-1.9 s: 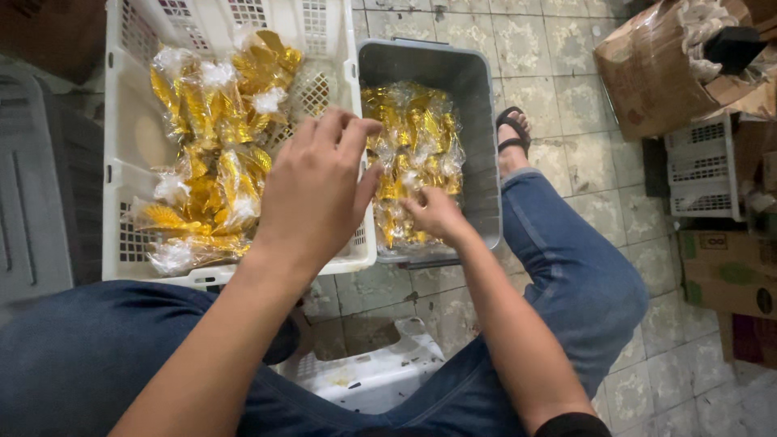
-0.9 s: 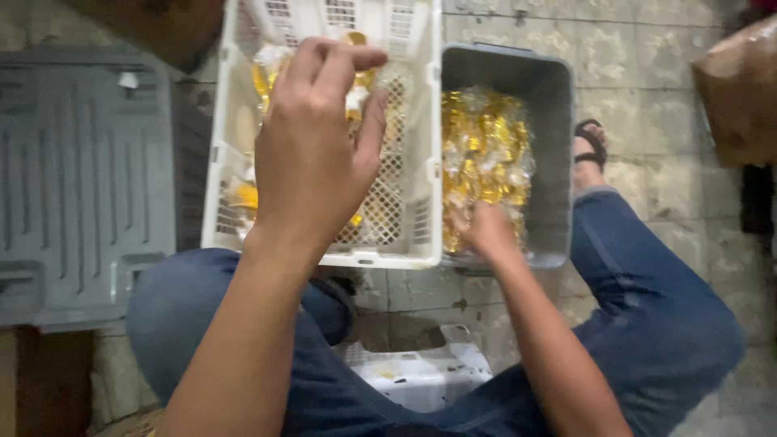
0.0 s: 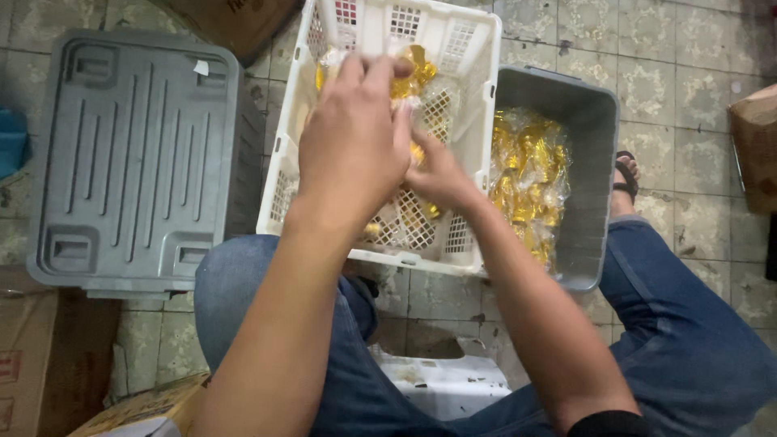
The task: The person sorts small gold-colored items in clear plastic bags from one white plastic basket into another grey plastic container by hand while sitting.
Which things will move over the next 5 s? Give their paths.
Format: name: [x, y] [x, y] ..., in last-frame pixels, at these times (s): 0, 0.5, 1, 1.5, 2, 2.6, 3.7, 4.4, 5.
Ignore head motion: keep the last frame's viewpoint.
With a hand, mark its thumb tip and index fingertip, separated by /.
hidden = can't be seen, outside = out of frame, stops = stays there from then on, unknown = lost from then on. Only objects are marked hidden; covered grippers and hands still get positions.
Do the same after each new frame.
bunch of bagged gold ornaments: [413, 152] [433, 116] [396, 144] [382, 161] [371, 157] [350, 202] [419, 145] [369, 95] [442, 141]
bagged gold wing ornament: hidden hidden hidden hidden hidden hidden [562, 100] [498, 152] [496, 195]
left hand: [407, 119]/[407, 75] [442, 147]/[404, 68] [408, 181]/[369, 128] [396, 201]/[357, 183] [383, 195]/[349, 175] [370, 221]/[324, 201] [440, 196]/[418, 193] [379, 106]/[387, 75] [484, 130]/[469, 132]
right hand: [390, 171]/[394, 132] [430, 131]/[402, 55] [385, 173]/[364, 104] [410, 155]/[366, 122] [398, 132]/[356, 110] [419, 148]/[404, 118] [528, 72]/[503, 66] [467, 146]/[466, 153] [464, 136]/[452, 164]

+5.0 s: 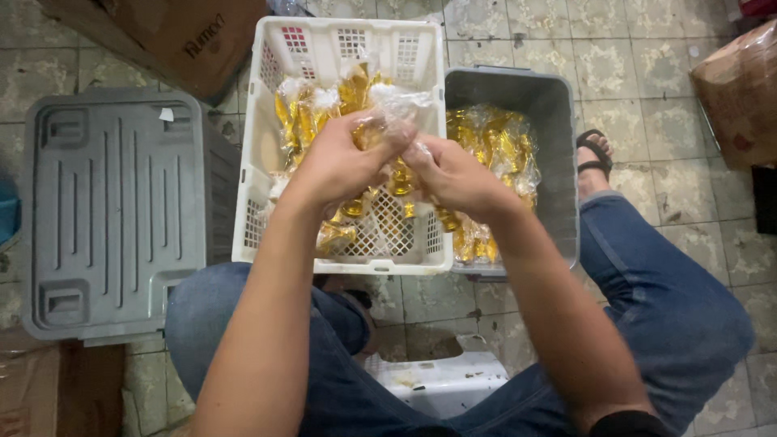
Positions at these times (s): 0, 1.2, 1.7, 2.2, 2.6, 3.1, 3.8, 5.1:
bunch of bagged gold ornaments: [376, 152] [400, 199] [402, 199] [404, 197] [405, 199] [403, 201] hidden hidden
bagged gold wing ornament: [439, 194] [497, 215] [512, 192] [505, 228] [495, 236] [489, 235] hidden hidden
bagged gold wing ornament: hidden hidden hidden hidden hidden hidden [477, 181] [543, 160]
left hand: [410, 136]/[402, 140] [387, 223]/[388, 209] [387, 220]/[380, 216] [385, 211]/[381, 212] [388, 207]/[385, 209] [388, 206]/[384, 209] [479, 171]/[473, 203] [497, 215]/[482, 183]
right hand: [396, 144]/[396, 170] [497, 212]/[497, 200] [528, 196]/[530, 185] [499, 222]/[515, 227] [478, 251]/[496, 249] [471, 258]/[486, 242] [477, 215]/[485, 177] [520, 189]/[540, 171]

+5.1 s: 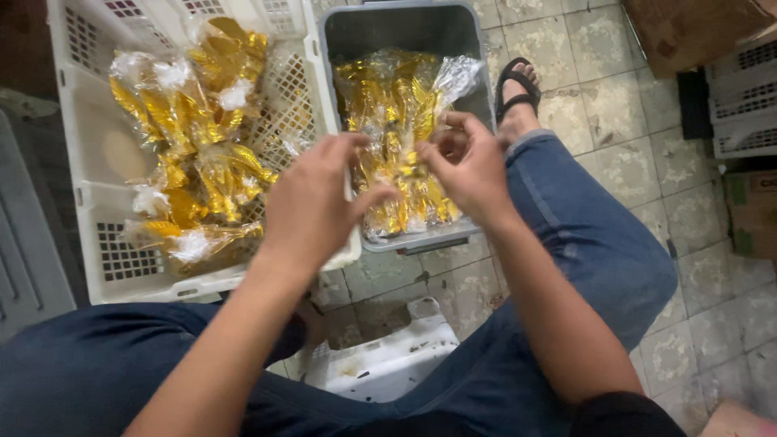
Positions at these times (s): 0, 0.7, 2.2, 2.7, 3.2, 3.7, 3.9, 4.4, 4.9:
bagged gold wing ornament: [435, 112] [425, 194] hidden hidden hidden hidden hidden hidden hidden
bagged gold wing ornament: hidden hidden [373, 182] [469, 124] [494, 129] [466, 159] [456, 169] [443, 187] [441, 190]
bagged gold wing ornament: hidden hidden [335, 170] [345, 150] [316, 125] [303, 120] stops
left hand: [388, 189]/[365, 154] [304, 210]/[298, 187] [348, 173]/[342, 185] [370, 163]/[345, 145] [340, 137]/[297, 124] [330, 133]/[283, 123] stops
right hand: [414, 152]/[437, 124] [423, 206]/[430, 197] [344, 211]/[346, 162] [470, 127]/[455, 89] [510, 101]/[492, 82] [466, 176]/[470, 146] [447, 177]/[462, 172] [436, 203]/[447, 192] [437, 201]/[447, 186]

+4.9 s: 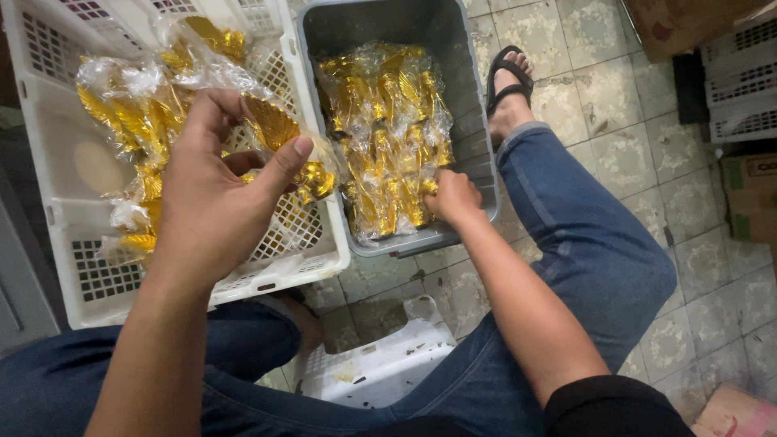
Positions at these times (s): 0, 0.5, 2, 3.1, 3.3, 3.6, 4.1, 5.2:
bagged gold wing ornament: [276, 129] [274, 129] [270, 127] [332, 180] [372, 127] [458, 151] [452, 184] [447, 189]
left hand: [305, 146]/[250, 134] [304, 144]/[251, 135] [300, 141]/[247, 132] [373, 190]/[352, 205] [381, 193]/[349, 148] [365, 180]/[345, 143] [349, 170]/[338, 137] [336, 161]/[326, 130]
right hand: [427, 200]/[437, 184] [430, 200]/[438, 193] [422, 198]/[435, 184] [351, 208]/[356, 181] [392, 171]/[396, 148] [464, 177]/[464, 149] [456, 191]/[452, 183] [445, 203]/[448, 184]

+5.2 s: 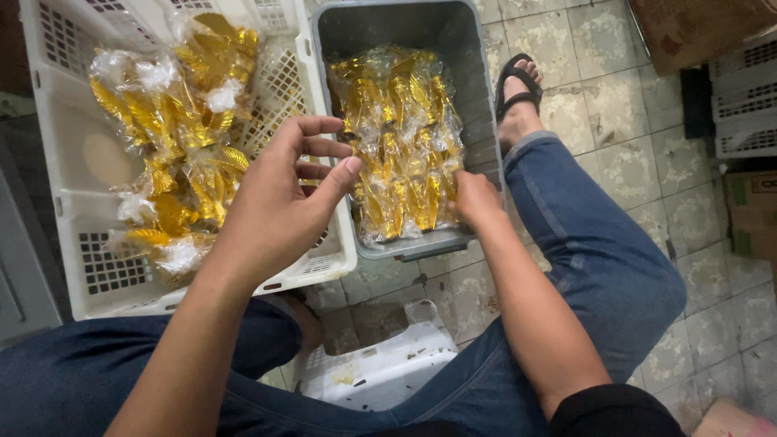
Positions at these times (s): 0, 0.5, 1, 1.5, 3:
bagged gold wing ornament: hidden hidden [303, 173] [284, 158] [384, 145]
left hand: [354, 164]/[344, 132] [322, 132]/[319, 124] [303, 181]/[279, 182] [279, 180]/[279, 191] [357, 202]/[348, 202]
right hand: [451, 208]/[455, 189] [452, 196]/[456, 196] [478, 173]/[470, 152] [506, 168]/[501, 142] [413, 171]/[433, 109]

